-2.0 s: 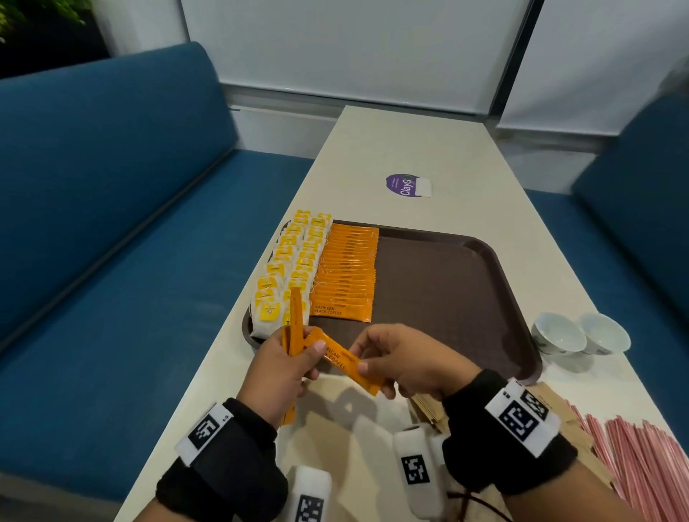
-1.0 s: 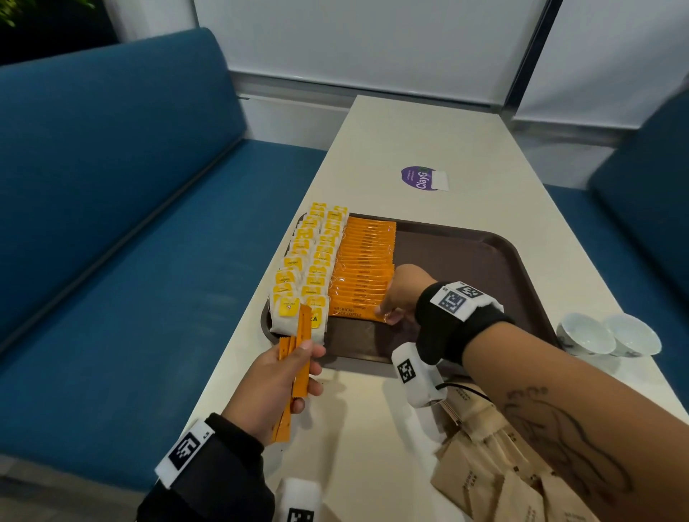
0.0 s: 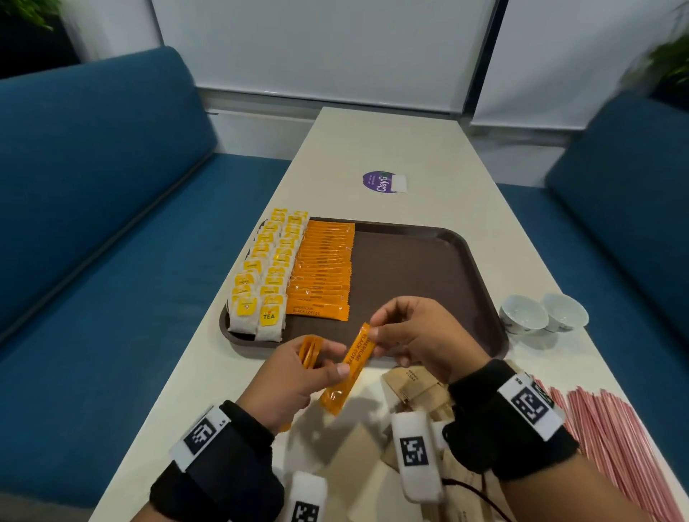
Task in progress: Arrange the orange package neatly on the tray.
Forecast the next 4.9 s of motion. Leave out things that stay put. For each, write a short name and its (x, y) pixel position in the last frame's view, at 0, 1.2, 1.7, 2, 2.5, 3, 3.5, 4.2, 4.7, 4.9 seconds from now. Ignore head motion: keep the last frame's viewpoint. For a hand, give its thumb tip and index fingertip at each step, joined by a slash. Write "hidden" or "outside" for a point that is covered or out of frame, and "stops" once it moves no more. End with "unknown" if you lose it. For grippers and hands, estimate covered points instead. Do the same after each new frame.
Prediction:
orange coffee stick packet: (349, 368) (330, 311) (315, 318) (316, 316) (316, 316) (316, 316) (316, 316) (316, 316) hidden hidden
orange coffee stick packet: hidden hidden (265, 373) (266, 376) (301, 354) (323, 326) (314, 317) (338, 291) (315, 325) (314, 324)
orange coffee stick packet: (301, 371) (259, 367) (249, 377) (249, 381) (280, 365) (300, 359) (260, 359) (239, 365) (244, 354) (242, 354)
left hand: (347, 366)/(345, 353) (275, 337)/(275, 327) (265, 342)/(273, 331) (264, 339)/(272, 328) (281, 319)/(304, 320) (280, 302)/(309, 310) (293, 328)/(291, 318) (244, 316)/(255, 312) (243, 321)/(251, 321) (241, 323)/(247, 325)
right hand: (369, 333)/(375, 324) (351, 312)/(347, 311) (343, 304)/(343, 302) (339, 308)/(343, 301) (306, 360)/(320, 338) (365, 335)/(359, 341) (342, 324)/(353, 309) (336, 305)/(333, 299) (321, 318)/(328, 318) (323, 318)/(333, 316)

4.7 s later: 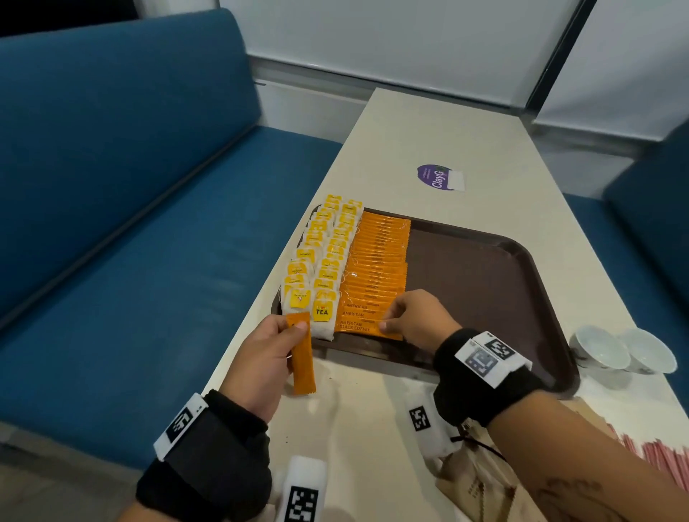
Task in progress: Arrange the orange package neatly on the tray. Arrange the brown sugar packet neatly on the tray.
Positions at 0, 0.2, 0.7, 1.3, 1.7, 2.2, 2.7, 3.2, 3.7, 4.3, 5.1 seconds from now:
orange coffee stick packet: (370, 328) (369, 327) (368, 328) (383, 345) hidden hidden hidden hidden hidden hidden hidden
orange coffee stick packet: (301, 353) (299, 353) (332, 347) (410, 360) (426, 359) (411, 381) (382, 332) (362, 335) (372, 334) stops
pile of brown sugar packets: (517, 474) (517, 474) (517, 474) (517, 474) (517, 474) (517, 474) (517, 474) (517, 474) (517, 474) (566, 477) (543, 464)
left hand: (302, 317)/(310, 318) (300, 318)/(306, 322) (305, 328)/(310, 327) (398, 380)/(400, 376) (415, 376)/(416, 361) (395, 345)/(395, 318) (317, 322)/(323, 314) (319, 357)/(325, 344) (425, 401)/(423, 369) (500, 502)/(510, 391) (471, 521)/(495, 384)
right hand: (375, 322)/(383, 322) (377, 321)/(388, 320) (384, 324)/(400, 311) (413, 338)/(413, 340) (427, 366)/(432, 329) (388, 368)/(386, 315) (390, 329)/(394, 322) (369, 334)/(377, 331) (463, 361)/(490, 335) outside/(588, 434) (490, 498)/(513, 410)

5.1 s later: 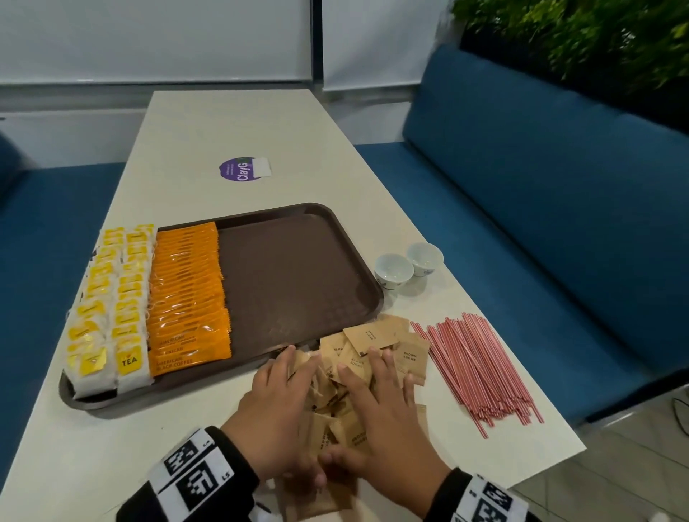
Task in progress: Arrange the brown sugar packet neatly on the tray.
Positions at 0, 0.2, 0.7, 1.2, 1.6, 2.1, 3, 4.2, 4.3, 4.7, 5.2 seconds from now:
pile of brown sugar packets: (350, 393) (345, 400) (338, 396) (337, 387) (334, 383) (344, 378) (343, 363) stops
bunch of brown sugar packets: hidden hidden hidden (301, 429) (290, 422) (302, 423) (277, 416) (196, 365) (190, 361) (190, 381) (191, 408)
brown sugar packet: hidden hidden hidden hidden hidden hidden (366, 439) (234, 220) (232, 223) stops
brown sugar packet: hidden hidden hidden hidden hidden hidden hidden hidden (241, 345) (264, 343) (261, 336)
brown sugar packet: hidden hidden hidden hidden hidden hidden (308, 402) (225, 359) (218, 356) (219, 373) (220, 394)
left hand: (328, 469)/(318, 343) (320, 467)/(312, 351) (313, 473)/(292, 349) (306, 458)/(284, 387) (298, 437)/(277, 378) (325, 429)/(309, 382) (292, 429)/(284, 370) unknown
right hand: (317, 448)/(334, 358) (339, 447)/(358, 367) (328, 458)/(376, 379) (329, 437)/(349, 373) (339, 440)/(362, 377) (329, 434)/(355, 373) (351, 474)/(376, 432) (242, 224)/(244, 225) (240, 225)/(244, 228) (237, 223)/(247, 226) (250, 318)/(237, 302)

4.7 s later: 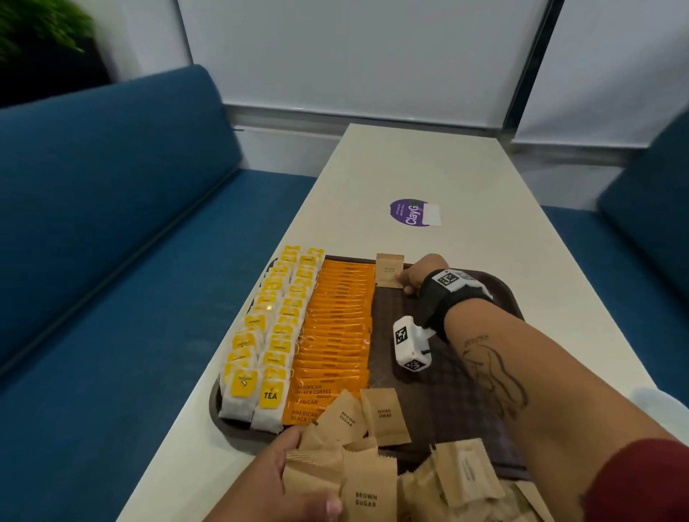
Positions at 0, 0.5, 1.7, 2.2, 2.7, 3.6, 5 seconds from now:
bunch of brown sugar packets: (327, 479) (317, 510) hidden hidden (306, 490) outside (319, 476)
brown sugar packet: (385, 415) (386, 409) (394, 279) (390, 276) (388, 277) (382, 285) hidden
brown sugar packet: hidden (345, 417) (345, 417) (345, 417) (345, 417) (347, 414) (389, 285)
brown sugar packet: (358, 490) outside hidden hidden (330, 497) outside (343, 480)
right hand: (397, 272)/(408, 279) (395, 403)/(383, 372) (400, 273)/(400, 266) (394, 266)/(396, 257) (386, 282)/(390, 271) (357, 408)/(371, 406) (400, 268)/(408, 264)

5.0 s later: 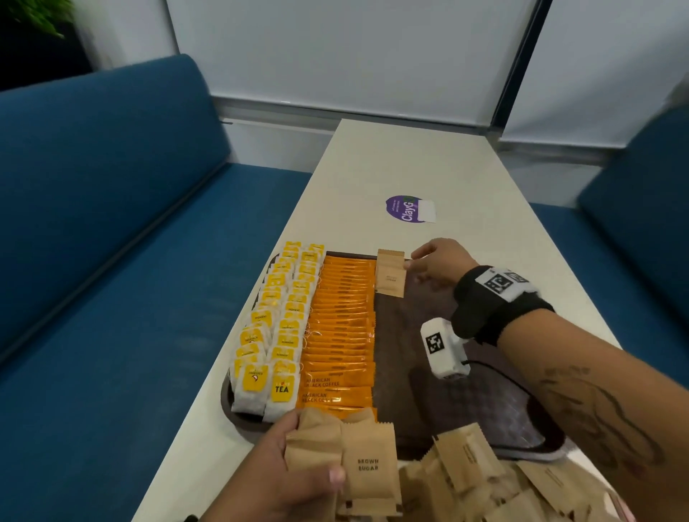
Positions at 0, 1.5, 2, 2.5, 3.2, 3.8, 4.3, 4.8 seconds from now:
bunch of brown sugar packets: (339, 463) hidden hidden (312, 445) (335, 489) (327, 497) (327, 451) (317, 452)
brown sugar packet: (369, 464) (398, 283) (390, 281) (389, 282) (392, 295) (392, 295) hidden hidden
brown sugar packet: hidden hidden hidden hidden (384, 463) (376, 467) (402, 285) (390, 285)
right hand: (402, 263)/(409, 260) (405, 281)/(409, 281) (397, 276)/(399, 281) (390, 284)/(401, 282) (369, 472)/(387, 456) (381, 469)/(386, 453) (411, 285)/(412, 293) (392, 284)/(406, 290)

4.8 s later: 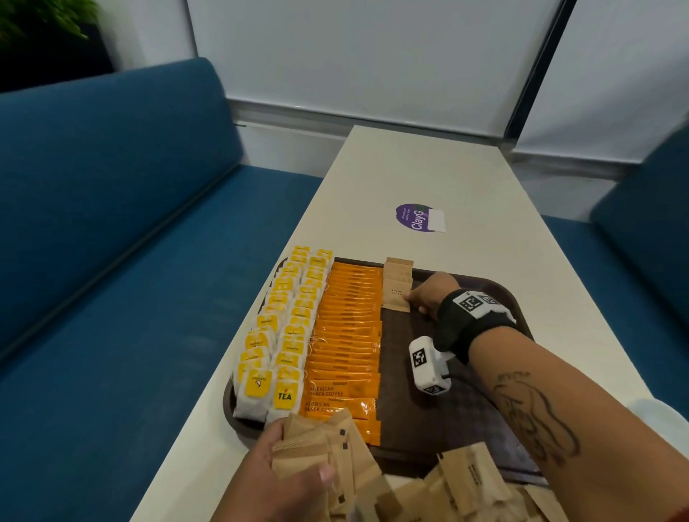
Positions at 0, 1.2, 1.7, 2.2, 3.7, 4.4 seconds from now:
bunch of brown sugar packets: (318, 465) outside (315, 502) (302, 471) outside (314, 495)
brown sugar packet: hidden (437, 463) (420, 310) (396, 295) (395, 316) hidden
brown sugar packet: hidden hidden hidden hidden (393, 481) (415, 304)
left hand: (332, 496)/(328, 424) outside/(361, 455) outside/(332, 444) outside/(313, 429) outside/(368, 458) outside/(340, 437)
right hand: (400, 294)/(414, 300) (448, 469)/(447, 456) (428, 316)/(432, 310) (403, 300)/(405, 296) (402, 481)/(409, 455) (427, 309)/(429, 305)

